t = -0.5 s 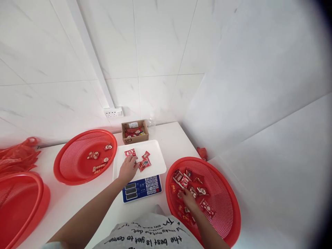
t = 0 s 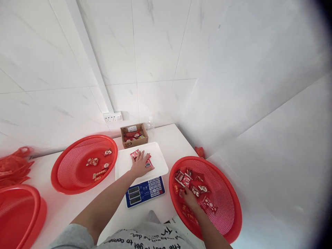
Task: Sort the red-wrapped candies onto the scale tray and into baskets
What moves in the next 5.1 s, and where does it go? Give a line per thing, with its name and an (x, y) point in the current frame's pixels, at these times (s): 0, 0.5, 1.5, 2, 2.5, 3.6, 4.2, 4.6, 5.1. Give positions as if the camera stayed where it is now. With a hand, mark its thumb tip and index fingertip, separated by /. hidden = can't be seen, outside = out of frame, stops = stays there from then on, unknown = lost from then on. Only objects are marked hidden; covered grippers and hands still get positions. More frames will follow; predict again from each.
red plastic mesh basket: (85, 164) (85, 164) (85, 164) (85, 164) (85, 164) (65, 240) (10, 235) stops
red and white candy packet: (135, 154) (139, 157) (123, 160) (135, 166) (134, 167) (134, 167) (134, 167) (136, 164) (139, 159)
red candy packet with dark label: (148, 165) (148, 166) (127, 162) (138, 166) (139, 158) stops
left hand: (153, 167)/(149, 154) (153, 169)/(151, 158) (121, 152)/(125, 155) (124, 156)/(134, 157) (109, 176)/(106, 171) (40, 212)/(52, 195) (99, 179)/(101, 169) (140, 176)/(139, 160) (142, 164)/(143, 159)

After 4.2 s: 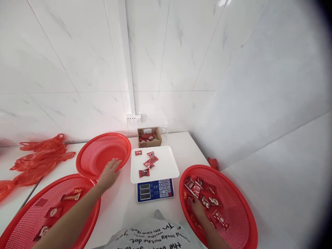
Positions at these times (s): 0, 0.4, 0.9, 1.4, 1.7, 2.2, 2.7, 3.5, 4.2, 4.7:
red and white candy packet: (148, 164) (150, 162) (152, 158) (131, 147) (117, 154) stops
dark red candy packet with round logo: hidden hidden hidden hidden hidden hidden hidden hidden (202, 184) (196, 194)
left hand: (118, 169)/(120, 161) (152, 174)/(153, 159) (155, 163)/(156, 159) (134, 148)/(134, 147) (136, 151)/(134, 147) (148, 167)/(147, 167) (122, 153)/(117, 150) (157, 180)/(156, 177) (201, 202)/(201, 198) (186, 188)/(182, 196)
right hand: (189, 197)/(188, 196) (190, 197)/(188, 197) (190, 197)/(188, 198) (190, 197)/(187, 197) (190, 197)/(188, 197) (190, 197)/(187, 197) (194, 198)/(192, 194) (195, 200)/(192, 191) (201, 178)/(198, 174) (197, 183)/(197, 177)

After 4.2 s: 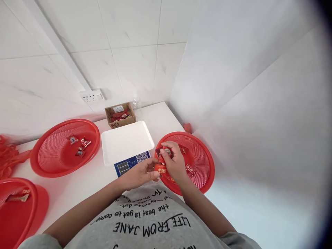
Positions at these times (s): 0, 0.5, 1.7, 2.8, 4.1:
orange-red candy packet: (160, 168) hidden (113, 160) (125, 148) (125, 148)
dark red candy packet with round logo: (165, 154) (149, 169) (141, 174) (139, 182) (125, 179)
left hand: (161, 172)/(165, 166) (140, 166)/(141, 173) (101, 166)/(106, 160) (126, 163)/(130, 154) (130, 171)/(132, 168)
right hand: (163, 149)/(162, 145) (151, 158)/(150, 152) (136, 163)/(139, 159) (136, 175)/(136, 170) (165, 156)/(168, 147)

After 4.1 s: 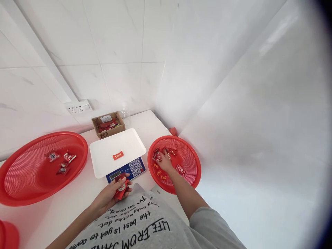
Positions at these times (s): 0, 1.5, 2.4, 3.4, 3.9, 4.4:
red candy packet with white lettering: hidden (132, 166) (122, 153) stops
red and white candy packet: hidden hidden (142, 174) (131, 149) stops
dark red candy packet with round logo: (122, 187) (114, 165) (107, 178) hidden hidden (124, 162)
orange-red candy packet: hidden (141, 164) hidden hidden hidden (143, 174)
left hand: (127, 178)/(128, 175) (128, 164)/(125, 161) (116, 173)/(113, 171) (129, 195)/(128, 196) unknown
right hand: (157, 160)/(159, 152) (136, 165)/(135, 161) (136, 169)/(136, 164) unknown

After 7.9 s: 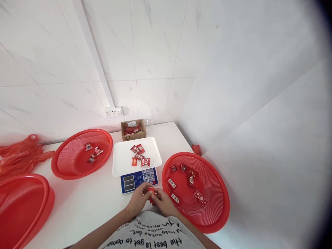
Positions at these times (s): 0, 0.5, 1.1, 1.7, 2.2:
orange-red candy packet: (152, 193) (145, 195) (145, 195) (155, 190) (152, 193)
left hand: (153, 193)/(152, 189) (146, 195)/(147, 191) (148, 198)/(147, 195) (147, 177)/(150, 167) (142, 176)/(145, 165)
right hand: (149, 195)/(149, 195) (142, 196)/(146, 205) (143, 201)/(148, 208) (152, 190)/(156, 199) (150, 191)/(154, 200)

